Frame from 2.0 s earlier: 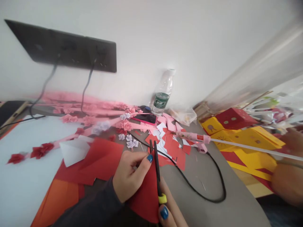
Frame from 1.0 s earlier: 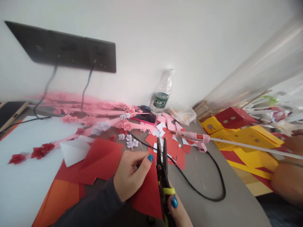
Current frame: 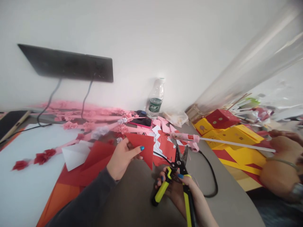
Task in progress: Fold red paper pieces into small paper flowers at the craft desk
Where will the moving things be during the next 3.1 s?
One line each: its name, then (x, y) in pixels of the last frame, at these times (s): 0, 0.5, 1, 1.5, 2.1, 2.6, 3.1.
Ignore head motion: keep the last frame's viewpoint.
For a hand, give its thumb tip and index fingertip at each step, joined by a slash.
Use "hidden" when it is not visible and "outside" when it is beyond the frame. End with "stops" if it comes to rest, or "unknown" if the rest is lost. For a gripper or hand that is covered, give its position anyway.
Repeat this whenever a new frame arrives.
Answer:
red paper square: (144, 147) (151, 147) (146, 152) (144, 168) (146, 183) (146, 183) (147, 187)
black and yellow scissors: (178, 168) (175, 169) (171, 170) (164, 170) (159, 173) stops
left hand: (147, 146)/(140, 142) (141, 146)/(148, 150) (151, 154)/(150, 146) (148, 150)/(146, 158) (149, 154)/(141, 167) (149, 153)/(139, 169) (149, 155)/(140, 170)
right hand: (175, 170)/(166, 172) (168, 169)/(158, 172) (168, 181)/(157, 176) (160, 180)/(153, 169) (160, 179)/(153, 172) (157, 182)/(151, 173) (155, 181)/(151, 174)

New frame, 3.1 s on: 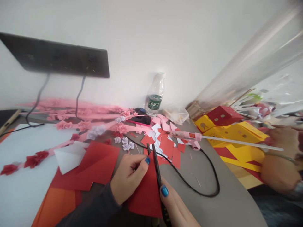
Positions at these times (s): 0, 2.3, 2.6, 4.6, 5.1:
right hand: (155, 184)/(150, 175) (156, 181)/(148, 172) (159, 191)/(148, 176) unknown

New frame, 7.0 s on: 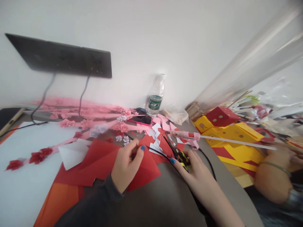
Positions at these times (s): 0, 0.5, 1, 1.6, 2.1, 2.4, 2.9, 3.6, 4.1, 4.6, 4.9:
red paper square: (144, 168) (145, 156) (121, 136) (121, 134) (126, 133) (130, 130) (140, 137) (138, 136) (138, 135) (139, 135) (137, 138)
black and yellow scissors: (177, 153) (169, 148) (156, 148) (153, 147) (158, 150) (158, 148) (161, 153) stops
left hand: (143, 146)/(136, 157) (141, 145)/(133, 149) (115, 127)/(114, 128) (117, 127)/(116, 127) (123, 128)/(119, 130) (128, 130)/(118, 135) (136, 135)/(135, 131) (135, 135)/(137, 127) (135, 133)/(137, 131) (137, 137)/(136, 135) (135, 138)/(133, 132)
right hand: (173, 159)/(178, 158) (165, 153)/(174, 147) (152, 153)/(158, 141) (148, 150)/(156, 140) (153, 154)/(160, 144) (154, 149)/(158, 141) (156, 145)/(151, 142) (139, 142)/(152, 145) (144, 135)/(139, 130) (147, 132)/(140, 131) (144, 136)/(138, 132)

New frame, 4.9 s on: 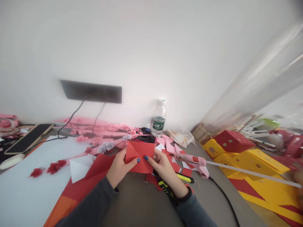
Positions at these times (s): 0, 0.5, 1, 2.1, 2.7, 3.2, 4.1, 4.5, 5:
red paper square: (140, 157) (148, 158) (145, 160) (145, 153) (144, 160) (148, 158) (143, 157) (143, 160) (147, 157)
left hand: (138, 157)/(137, 151) (139, 165)/(145, 159) (131, 164)/(142, 157) (135, 155)/(138, 157) (131, 156)/(135, 158) (136, 159)/(138, 149) (136, 153)/(139, 153) (136, 154)/(135, 158) (132, 158)/(140, 159)
right hand: (146, 155)/(142, 152) (148, 153)/(145, 155) (152, 150)/(153, 148) (161, 149)/(158, 151) (155, 152)/(154, 157) (159, 147)/(157, 152) (153, 151)/(148, 151) (149, 155)/(146, 155) (157, 148)/(153, 149)

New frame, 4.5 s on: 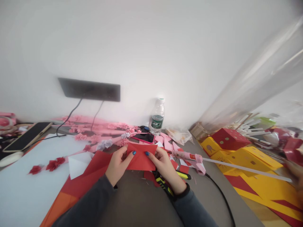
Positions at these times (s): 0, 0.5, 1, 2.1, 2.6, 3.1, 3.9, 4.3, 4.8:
red paper square: (141, 157) (145, 154) (139, 165) (138, 166) (138, 166) (137, 170) (141, 160) stops
left hand: (134, 151)/(133, 156) (130, 155)/(138, 156) (139, 155)/(138, 160) (138, 155)/(137, 161) (140, 157)/(138, 159) (135, 153)/(135, 161) (145, 162)/(143, 165) (146, 165)/(142, 165) (145, 168)/(142, 165)
right hand: (147, 152)/(144, 152) (155, 146)/(151, 146) (145, 154)/(145, 141) (143, 155)/(145, 161) (143, 154)/(144, 161) (141, 157)/(146, 163) (148, 149)/(152, 157) stops

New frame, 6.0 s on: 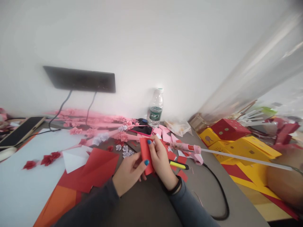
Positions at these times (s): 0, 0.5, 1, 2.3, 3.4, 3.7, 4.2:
red paper square: (146, 155) (143, 162) (149, 156) (140, 154) (140, 149) (140, 149) (139, 151)
left hand: (149, 159)/(149, 162) (138, 149)/(136, 160) (145, 173)/(141, 183) (135, 151)/(136, 159) (130, 146)/(134, 148) (126, 146)/(131, 147) (129, 146)/(133, 144)
right hand: (148, 141)/(147, 146) (144, 146)/(143, 150) (151, 140)/(150, 145) (144, 146)/(143, 139) (151, 141)/(148, 142) (152, 141)/(149, 144) (143, 144)/(144, 149)

